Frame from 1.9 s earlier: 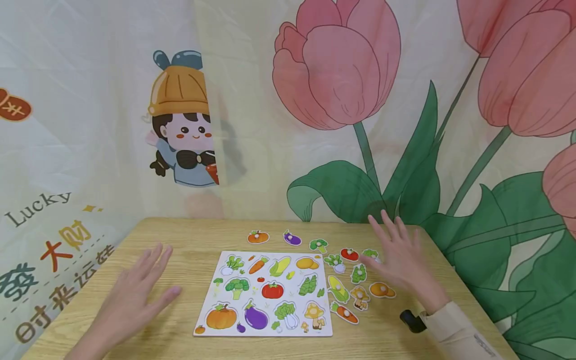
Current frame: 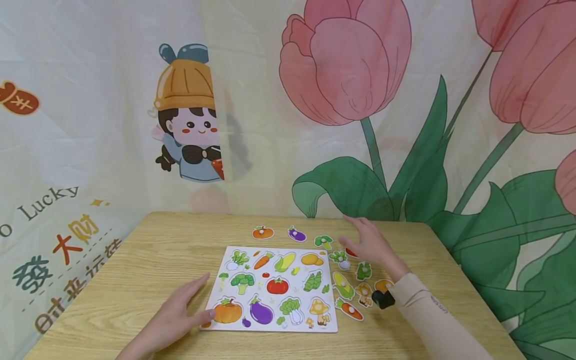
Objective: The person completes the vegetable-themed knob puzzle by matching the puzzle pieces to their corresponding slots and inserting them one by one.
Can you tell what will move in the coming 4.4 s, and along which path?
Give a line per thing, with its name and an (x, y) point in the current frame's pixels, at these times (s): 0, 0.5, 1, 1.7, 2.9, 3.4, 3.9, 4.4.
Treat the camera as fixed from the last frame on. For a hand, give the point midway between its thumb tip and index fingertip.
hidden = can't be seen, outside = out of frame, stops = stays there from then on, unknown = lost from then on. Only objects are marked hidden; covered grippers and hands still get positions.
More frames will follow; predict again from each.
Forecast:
white radish puzzle piece: (340, 260) (340, 260) (340, 260) (340, 260) (339, 258) (321, 254) (286, 256) (255, 261)
left hand: (202, 288) (203, 296) (205, 299) (206, 301) unknown
right hand: (326, 226) (326, 236) (328, 247) (326, 255) (324, 254) (307, 251) (275, 252) (244, 257)

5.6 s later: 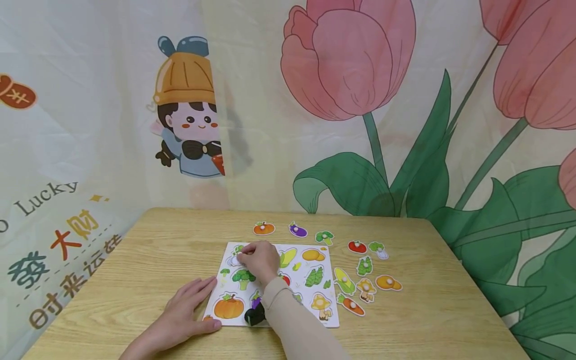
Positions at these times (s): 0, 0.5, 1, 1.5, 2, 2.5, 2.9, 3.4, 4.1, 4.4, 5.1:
right hand: (226, 253) (223, 252) (222, 253) (223, 253) (241, 244) (284, 232) (321, 228) (338, 240) (345, 268) (342, 283) (336, 301)

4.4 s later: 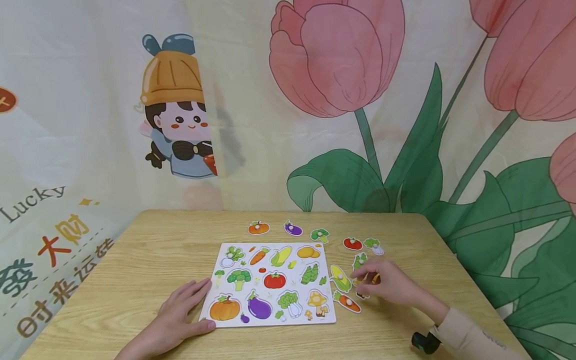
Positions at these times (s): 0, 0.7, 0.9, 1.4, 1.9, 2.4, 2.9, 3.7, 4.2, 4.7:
orange carrot puzzle piece: (347, 302) (347, 302) (347, 302) (344, 296) (317, 270) (291, 259) (271, 255) (259, 258) stops
right hand: (338, 281) (331, 299) (331, 299) (328, 292) (301, 268) (276, 257) (258, 253) (247, 252) stops

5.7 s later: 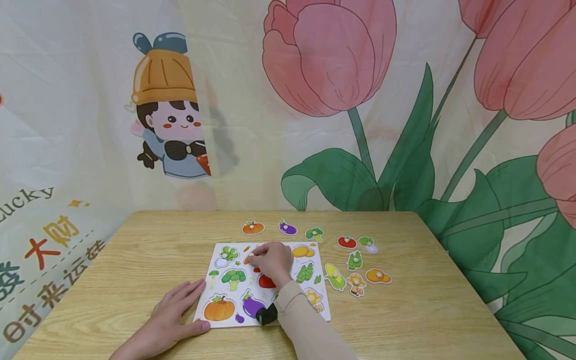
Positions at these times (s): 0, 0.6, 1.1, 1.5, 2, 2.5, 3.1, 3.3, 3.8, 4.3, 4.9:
yellow corn puzzle piece: (335, 277) (335, 277) (335, 277) (335, 277) (335, 277) (335, 277) (335, 277) (335, 277) (335, 276) (335, 274) (316, 262)
right hand: (237, 254) (237, 254) (251, 245) (263, 239) (295, 250) (317, 266) (319, 272) (319, 272) (319, 273) (320, 270) (302, 259)

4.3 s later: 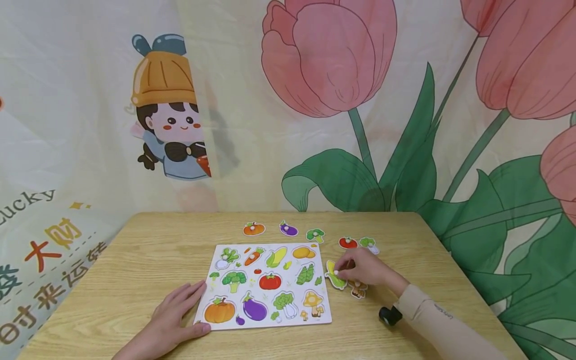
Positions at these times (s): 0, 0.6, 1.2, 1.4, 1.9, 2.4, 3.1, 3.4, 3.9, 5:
yellow corn puzzle piece: (336, 275) (316, 263) (291, 258) (285, 258) (277, 258) stops
right hand: (320, 271) (302, 260) (278, 255) (272, 254) (266, 253) (264, 253) (263, 254) (263, 254) (263, 254) (267, 247)

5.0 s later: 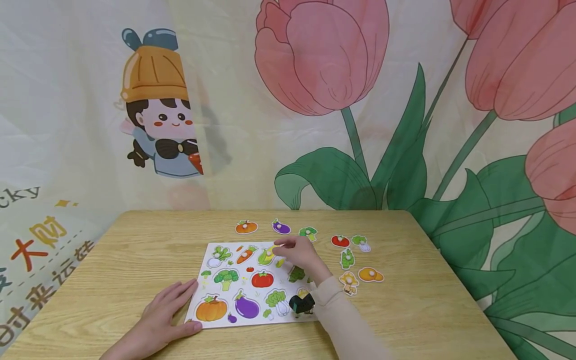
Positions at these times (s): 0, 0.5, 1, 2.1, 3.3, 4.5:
golden potato puzzle piece: (371, 275) (371, 275) (371, 275) (371, 275) (368, 272) (312, 248)
right hand: (260, 245) (286, 233) (319, 241) (352, 270) (352, 270) (298, 247)

